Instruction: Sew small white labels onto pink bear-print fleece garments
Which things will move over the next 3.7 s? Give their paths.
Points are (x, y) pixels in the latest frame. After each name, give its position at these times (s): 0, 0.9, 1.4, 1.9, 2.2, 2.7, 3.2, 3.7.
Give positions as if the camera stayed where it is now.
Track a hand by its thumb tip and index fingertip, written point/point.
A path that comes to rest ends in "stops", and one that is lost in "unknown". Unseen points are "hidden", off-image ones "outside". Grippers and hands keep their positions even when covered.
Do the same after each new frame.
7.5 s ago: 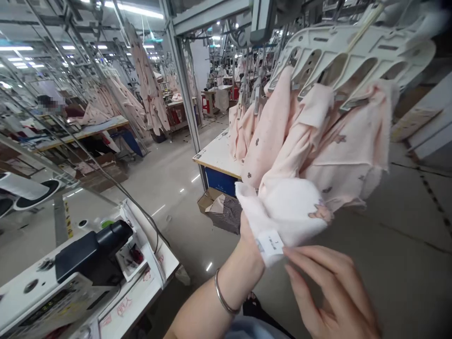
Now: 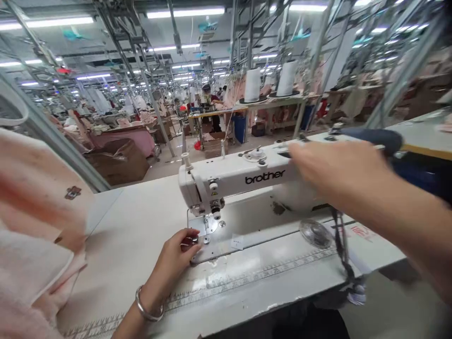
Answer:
red thread snips: (285, 153) (276, 218) stops
metal bobbin case: (189, 242) (181, 271) (190, 272) (203, 273) (214, 275) (227, 287) (214, 279) outside
bobbin of white thread: (262, 161) (262, 161) (255, 156) (226, 208) (219, 267) hidden hidden hidden
left hand: (199, 244)/(198, 236) (187, 273)/(188, 266) unknown
right hand: (303, 175)/(303, 179) (217, 235)/(216, 232) (251, 154)/(257, 157) (228, 200)/(225, 194) (225, 274)/(211, 261) (242, 263)/(233, 243) (236, 274)/(234, 263) outside

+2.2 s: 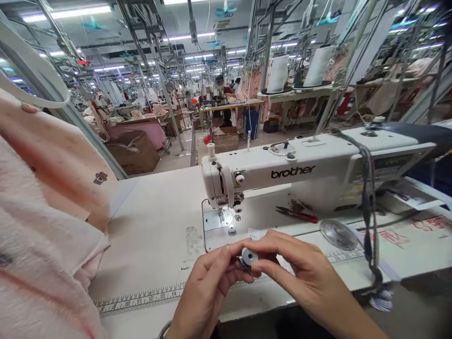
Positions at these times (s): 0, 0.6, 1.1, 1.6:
metal bobbin case: (244, 263) (256, 277) (241, 267) (278, 336)
left hand: (235, 246)/(252, 241) (257, 269)/(258, 258) (244, 267)/(224, 275) (267, 315)/outside
right hand: (257, 264)/(244, 249) (274, 254)/(264, 234) (264, 265)/(261, 254) outside/(282, 334)

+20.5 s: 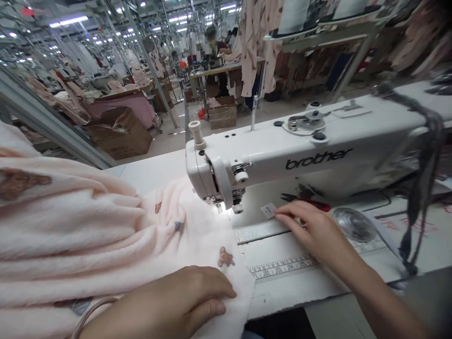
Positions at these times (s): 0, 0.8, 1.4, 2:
pink bear-print fleece garment: (106, 240) (88, 245) stops
small white label: (269, 210) (240, 247) (245, 272) (217, 229)
left hand: (225, 296)/(241, 292) (242, 246)/(232, 251) (247, 268)/(238, 270) (214, 224)/(210, 229)
right hand: (276, 219)/(270, 220) (252, 240)/(247, 231) (250, 263)/(255, 273) (237, 237)/(232, 236)

